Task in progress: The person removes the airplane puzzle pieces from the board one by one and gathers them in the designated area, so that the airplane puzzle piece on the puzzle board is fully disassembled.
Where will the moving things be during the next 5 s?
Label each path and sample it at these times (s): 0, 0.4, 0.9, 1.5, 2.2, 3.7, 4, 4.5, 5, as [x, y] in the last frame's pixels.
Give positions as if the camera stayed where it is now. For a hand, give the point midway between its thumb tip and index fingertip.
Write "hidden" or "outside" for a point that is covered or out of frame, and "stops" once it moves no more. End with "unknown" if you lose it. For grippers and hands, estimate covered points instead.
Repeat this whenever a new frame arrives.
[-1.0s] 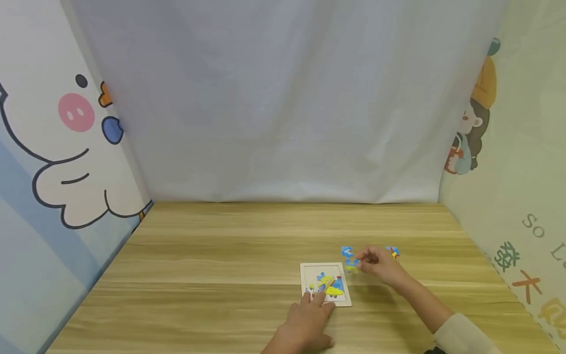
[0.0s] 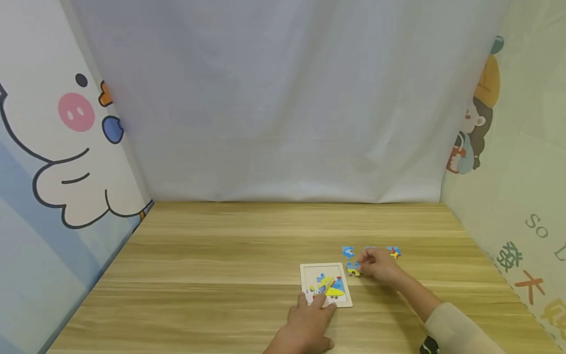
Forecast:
yellow and blue cross-shaped puzzle piece: [325, 282] [325, 282] [325, 282] [325, 282] [325, 282] [323, 274] [325, 271] [343, 267] [356, 267]
right hand: [351, 260] [349, 260] [348, 261] [341, 258] [321, 269] [318, 263] [320, 260] [337, 258] [353, 258]

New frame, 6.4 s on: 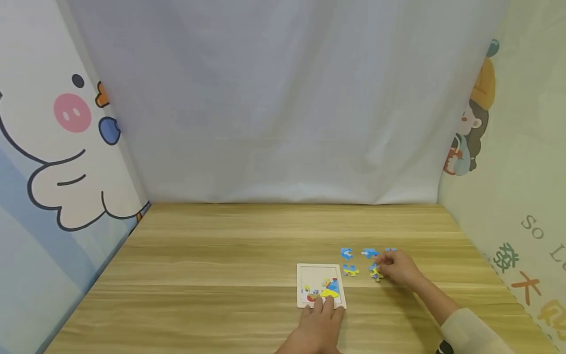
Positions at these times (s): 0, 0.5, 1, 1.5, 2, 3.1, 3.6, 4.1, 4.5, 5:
blue, yellow and red wing puzzle piece: [333, 284] [333, 284] [333, 284] [333, 284] [331, 284] [331, 284] [332, 279] [352, 278] [368, 275] [385, 269]
right hand: [368, 261] [369, 256] [356, 264] [340, 270] [328, 278] [327, 273] [331, 272] [349, 270] [362, 267] [382, 263]

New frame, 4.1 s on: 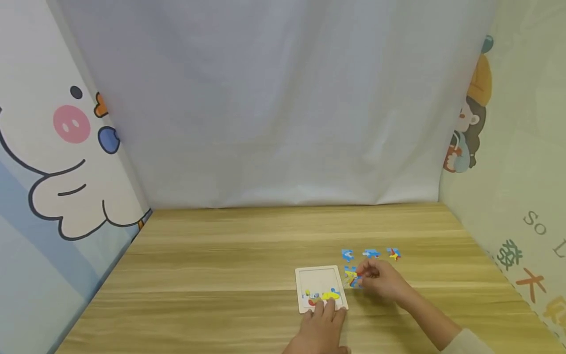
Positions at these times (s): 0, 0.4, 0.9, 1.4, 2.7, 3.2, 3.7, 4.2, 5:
blue, yellow and red wing puzzle piece: [353, 279] [368, 276] [386, 270] [401, 269] [397, 273] stops
left hand: [340, 320] [340, 321] [331, 320] stops
right hand: [350, 272] [363, 268] [383, 263] [395, 261] [392, 265] [374, 260] [351, 264] [334, 271] [305, 279]

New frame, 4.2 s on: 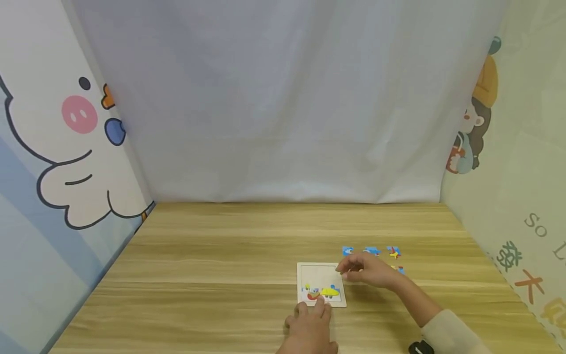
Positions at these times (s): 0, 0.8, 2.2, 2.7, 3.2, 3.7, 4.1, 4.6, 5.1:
white corner puzzle piece with red nose: [309, 292] [309, 291] [308, 281] [312, 281] [329, 279] [344, 280] [352, 284] [356, 289] [354, 289]
right hand: [334, 268] [306, 274] [304, 269] [308, 267] [324, 265] [339, 266] [347, 271] [349, 275] [348, 276]

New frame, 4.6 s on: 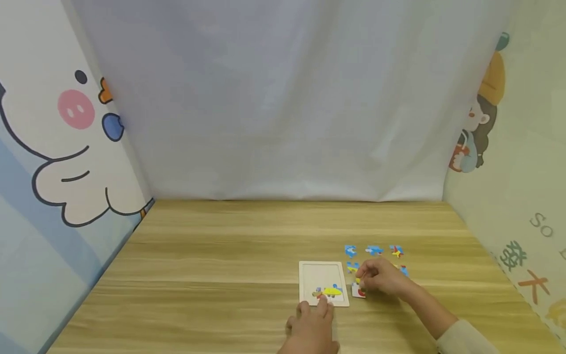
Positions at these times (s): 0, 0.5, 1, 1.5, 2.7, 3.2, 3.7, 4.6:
white and yellow cockpit puzzle piece: [322, 292] [322, 292] [322, 292] [322, 292] [323, 295] [323, 294] [319, 290] [329, 280]
left hand: [329, 317] [329, 317] [335, 319] [344, 318] stops
right hand: [352, 274] [351, 275] [347, 265] [328, 266] [315, 285] [315, 285] [313, 280] [325, 269]

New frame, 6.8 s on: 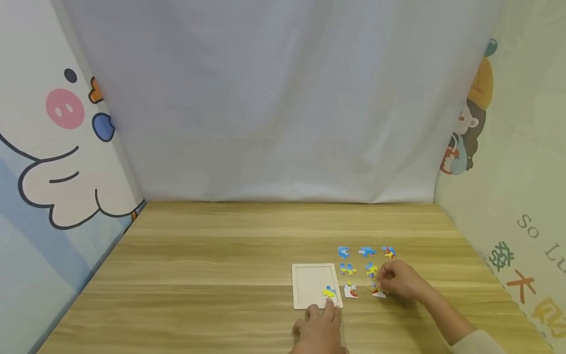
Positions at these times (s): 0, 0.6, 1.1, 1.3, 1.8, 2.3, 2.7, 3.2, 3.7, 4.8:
white and yellow corner puzzle piece with wheels: [330, 293] [330, 293] [330, 293] [330, 293] [330, 293] [330, 293] [328, 293] [334, 285] [348, 291] [390, 293]
left hand: [337, 319] [331, 319] [308, 286] [304, 282] [300, 285] stops
right hand: [369, 277] [350, 273] [331, 277] [326, 284] [323, 288] [323, 288] [325, 284] [328, 275] [341, 280] [380, 280]

